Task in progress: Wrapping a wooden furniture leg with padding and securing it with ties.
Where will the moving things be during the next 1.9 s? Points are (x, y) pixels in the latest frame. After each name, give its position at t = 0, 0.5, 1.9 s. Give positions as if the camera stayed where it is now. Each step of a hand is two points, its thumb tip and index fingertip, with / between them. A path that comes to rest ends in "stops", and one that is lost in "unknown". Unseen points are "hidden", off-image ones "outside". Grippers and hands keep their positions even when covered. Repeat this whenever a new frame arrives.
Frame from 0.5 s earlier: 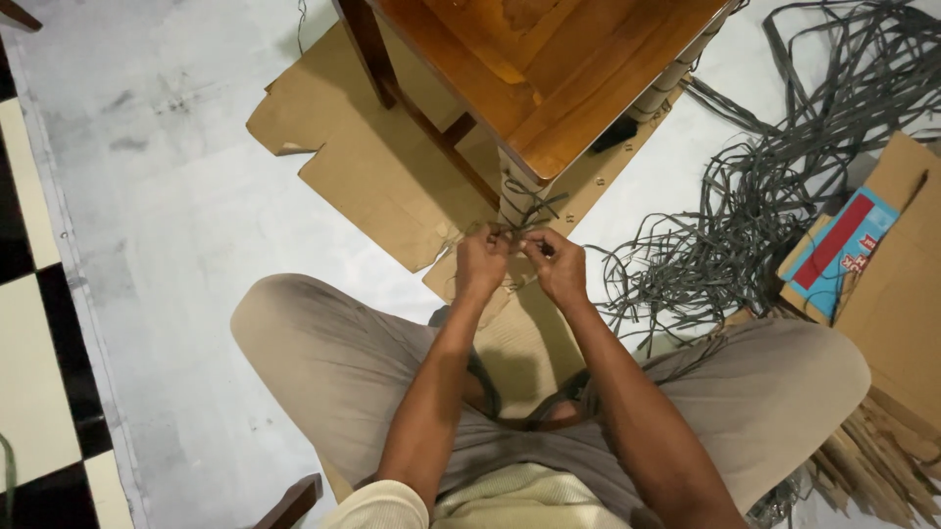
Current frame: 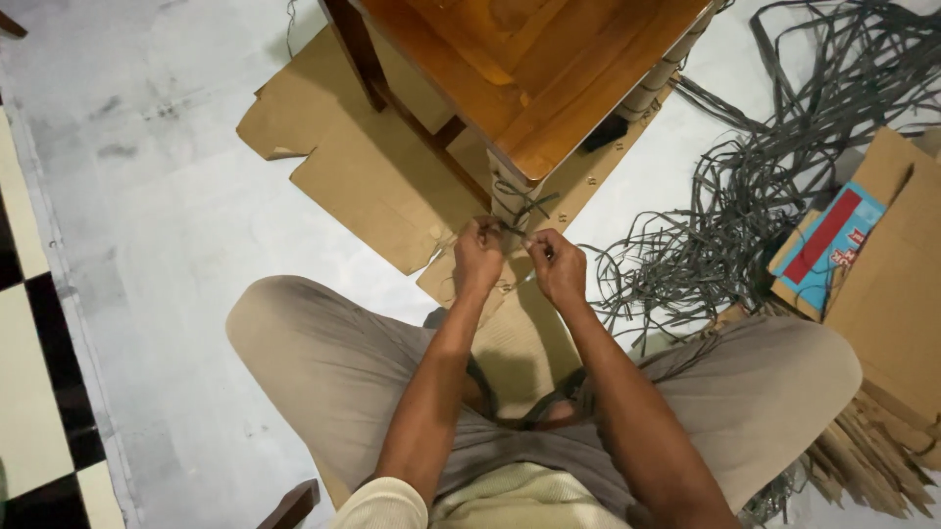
left hand: (492, 229)/(495, 221) (504, 231)/(504, 224) (555, 269)/(544, 271)
right hand: (529, 243)/(533, 242) (522, 247)/(526, 244) (584, 281)/(581, 280)

